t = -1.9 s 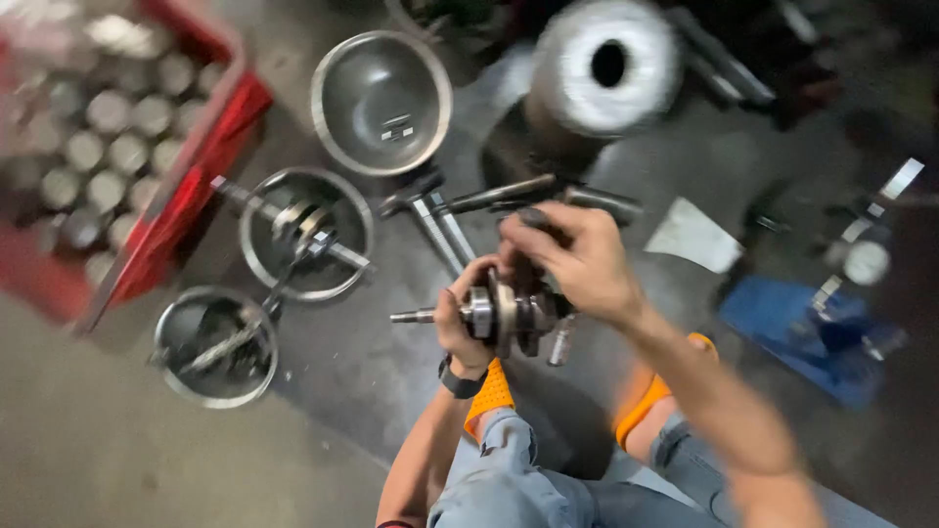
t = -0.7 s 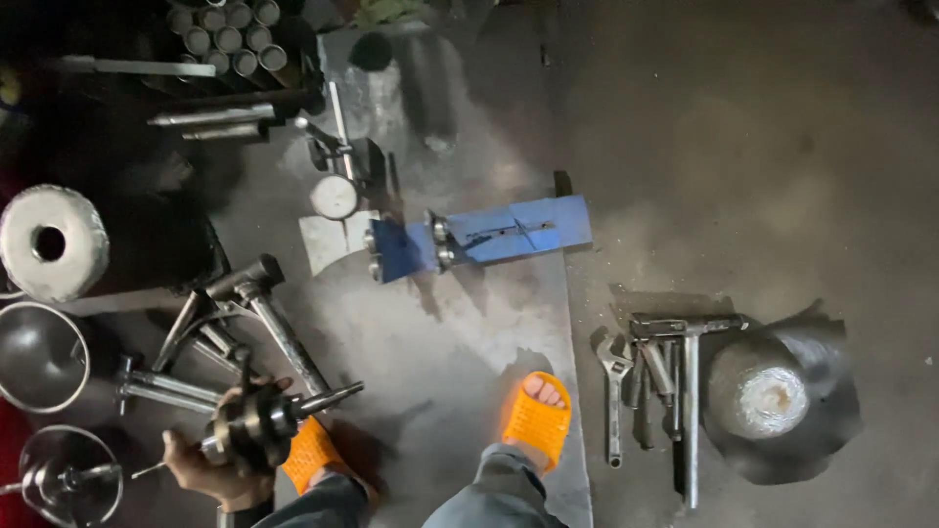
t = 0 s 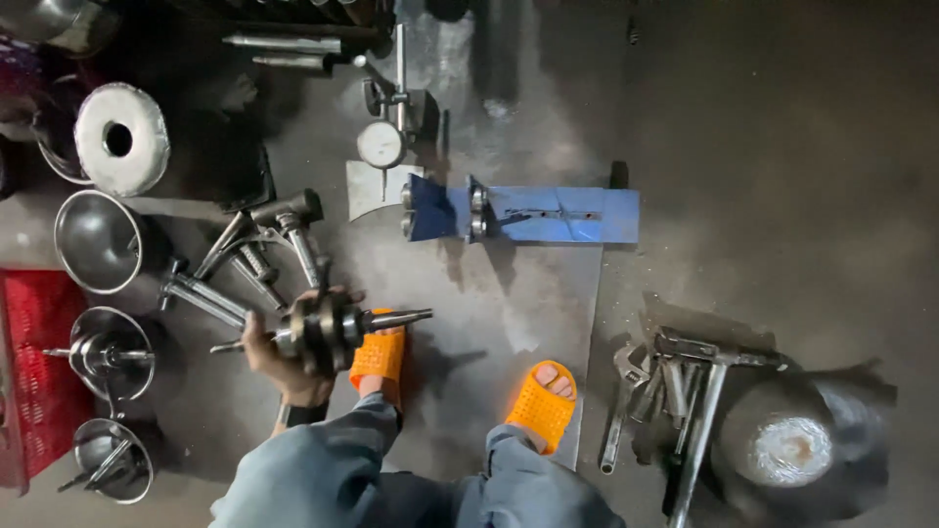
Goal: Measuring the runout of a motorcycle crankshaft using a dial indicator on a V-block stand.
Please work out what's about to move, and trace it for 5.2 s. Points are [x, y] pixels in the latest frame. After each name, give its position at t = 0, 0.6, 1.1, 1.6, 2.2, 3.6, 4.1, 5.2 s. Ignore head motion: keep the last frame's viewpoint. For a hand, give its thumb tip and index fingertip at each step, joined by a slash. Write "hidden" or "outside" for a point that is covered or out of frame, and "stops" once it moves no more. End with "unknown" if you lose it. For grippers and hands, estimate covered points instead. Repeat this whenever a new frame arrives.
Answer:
steel motorcycle crankshaft with connecting rod: [323, 333] [282, 289] [264, 266] [313, 226] [398, 202] [439, 211] [432, 207] [432, 205]
left hand: [244, 312]/[309, 342] [219, 260]/[302, 253] [195, 234]/[280, 228] [248, 210]/[326, 162] [381, 217]/[381, 236] [385, 213]/[388, 195] stops

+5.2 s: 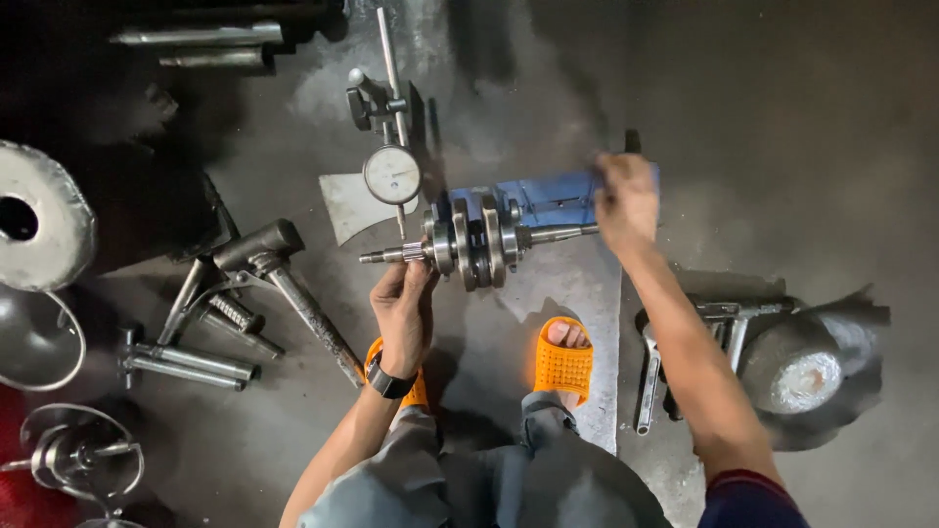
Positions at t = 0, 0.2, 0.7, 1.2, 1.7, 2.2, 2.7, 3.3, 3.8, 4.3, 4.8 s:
dial indicator on magnetic stand: [392, 169] [392, 169] [392, 169] [392, 169] [392, 169] [392, 169] [392, 169] [392, 169] [420, 167] [401, 168] [383, 168]
left hand: [421, 260]/[424, 244] [419, 260]/[421, 243] [423, 262]/[422, 255] [425, 262]/[425, 261] [424, 262]/[425, 260] [423, 260]/[426, 260] [403, 287]/[405, 269] [349, 236]/[355, 228] [399, 172]/[384, 154] [362, 144]/[375, 165] [392, 106]/[409, 149]
right hand: [605, 191]/[599, 185] [582, 210]/[574, 193] [501, 235]/[493, 194] [495, 231]/[489, 197] [496, 232]/[488, 195] [502, 234]/[490, 194] [554, 240]/[536, 181] [551, 241]/[546, 232] [555, 216]/[551, 215] [559, 257]/[567, 251] [575, 198]/[589, 230]

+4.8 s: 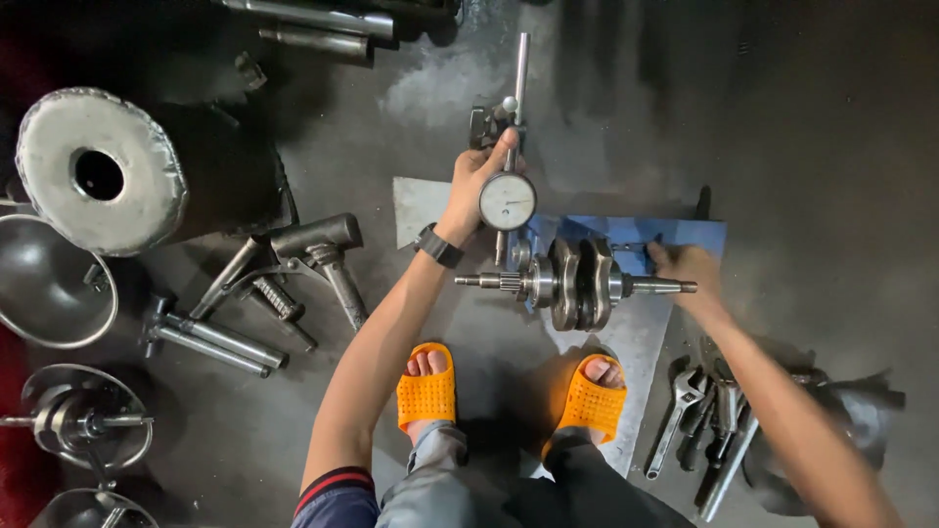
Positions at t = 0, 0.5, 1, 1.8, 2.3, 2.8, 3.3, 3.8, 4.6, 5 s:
left hand: [515, 131]/[516, 174] [508, 133]/[480, 174] [507, 132]/[479, 175] [464, 160]/[485, 155] [477, 178]/[475, 165] [492, 158]/[465, 94] [481, 166]/[463, 99] stops
right hand: [650, 245]/[659, 279] [690, 244]/[678, 255] [664, 262]/[653, 285] [656, 301]/[656, 279] [663, 294]/[657, 284] [664, 283]/[655, 299] [665, 300]/[659, 273] [664, 297]/[660, 289] [666, 306]/[664, 276] [679, 278]/[659, 272]

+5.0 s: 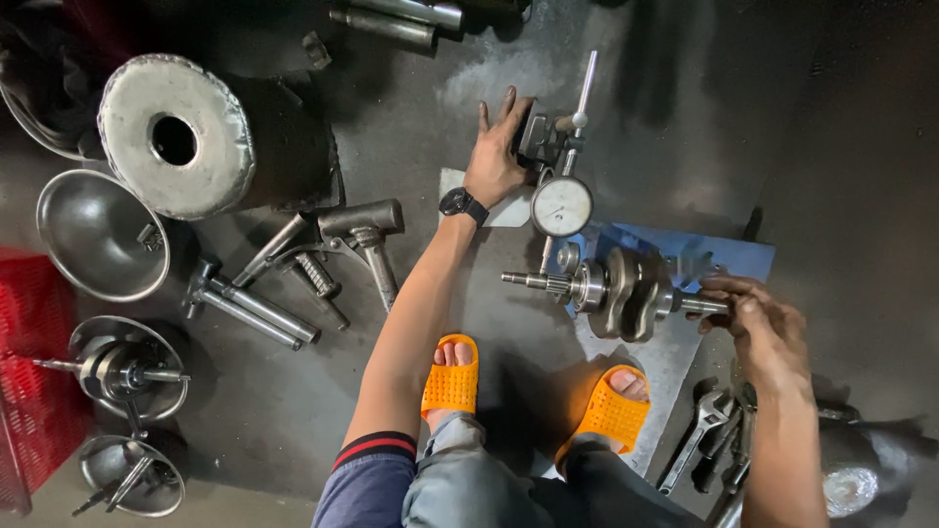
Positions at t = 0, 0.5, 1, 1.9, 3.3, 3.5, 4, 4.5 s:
left hand: [530, 167]/[530, 97] [540, 169]/[531, 97] [535, 166]/[529, 98] [535, 165]/[533, 100] [515, 338]/[520, 321] [514, 357]/[517, 347] [526, 353]/[528, 343] [561, 299]/[539, 318]
right hand: [736, 299]/[715, 290] [738, 297]/[725, 305] [718, 325]/[719, 296] [720, 315]/[717, 306] [743, 298]/[720, 311] [723, 308]/[716, 307] [740, 317]/[727, 287] [699, 316]/[700, 293]

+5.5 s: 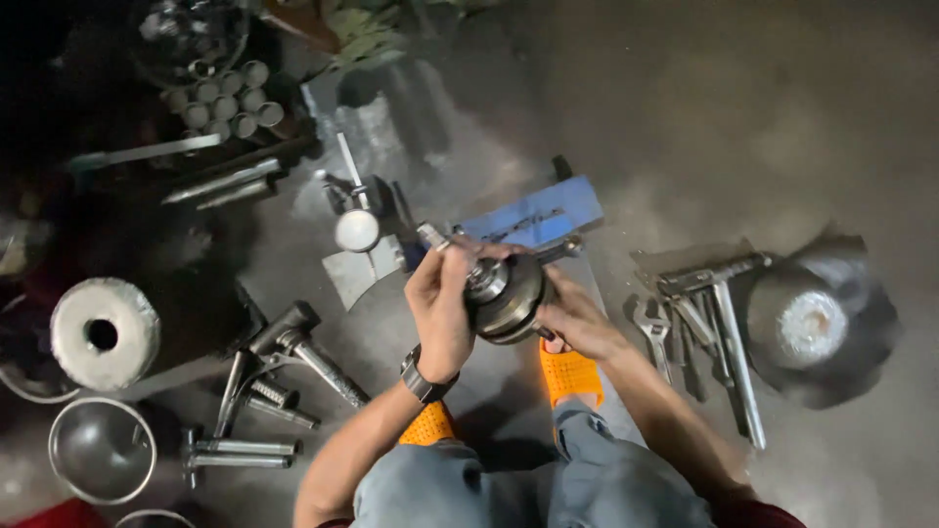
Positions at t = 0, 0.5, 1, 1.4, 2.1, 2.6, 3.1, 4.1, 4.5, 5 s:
steel motorcycle crankshaft with connecting rod: [506, 293] [799, 275] outside [843, 302] [496, 276] [430, 269] [431, 261] [458, 265] stops
left hand: [460, 246]/[486, 251] [512, 246]/[512, 199] [346, 237]/[363, 198] [503, 277]/[504, 243] [417, 290]/[422, 279] [376, 300]/[385, 306] [382, 289]/[388, 294] [428, 334]/[433, 326] stops
right hand: [543, 309]/[527, 274] [809, 289]/[844, 269] outside [828, 311]/[872, 292] [544, 339]/[512, 200] [484, 265]/[478, 241] [482, 256]/[476, 237] [506, 237]/[505, 242] [518, 237]/[508, 235] [519, 247]/[509, 231]

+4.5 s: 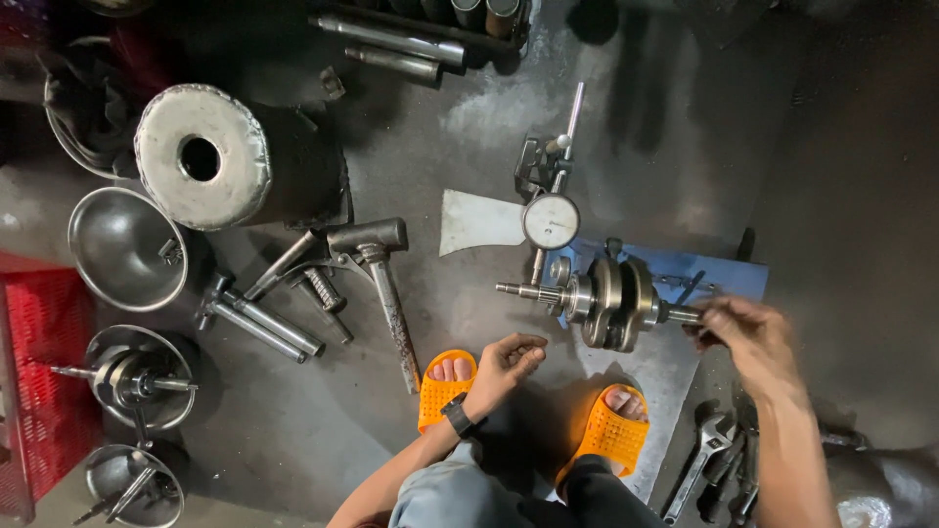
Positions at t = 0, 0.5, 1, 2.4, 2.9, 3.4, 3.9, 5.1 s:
steel motorcycle crankshaft with connecting rod: [616, 304] [616, 304] [617, 302] [616, 303] [618, 303] [624, 315] [654, 417] outside
left hand: [542, 355]/[547, 345] [538, 353]/[546, 344] [537, 351]/[543, 342] [537, 347]/[543, 343] [539, 322]/[539, 305] [560, 310]/[550, 327] [600, 335]/[649, 355] [707, 384]/[736, 346]
right hand: [708, 322]/[695, 310] [700, 331]/[699, 308] [711, 300]/[696, 333] [703, 321]/[697, 315] [701, 336]/[707, 283] [679, 328]/[690, 325] [689, 446]/[655, 421] outside

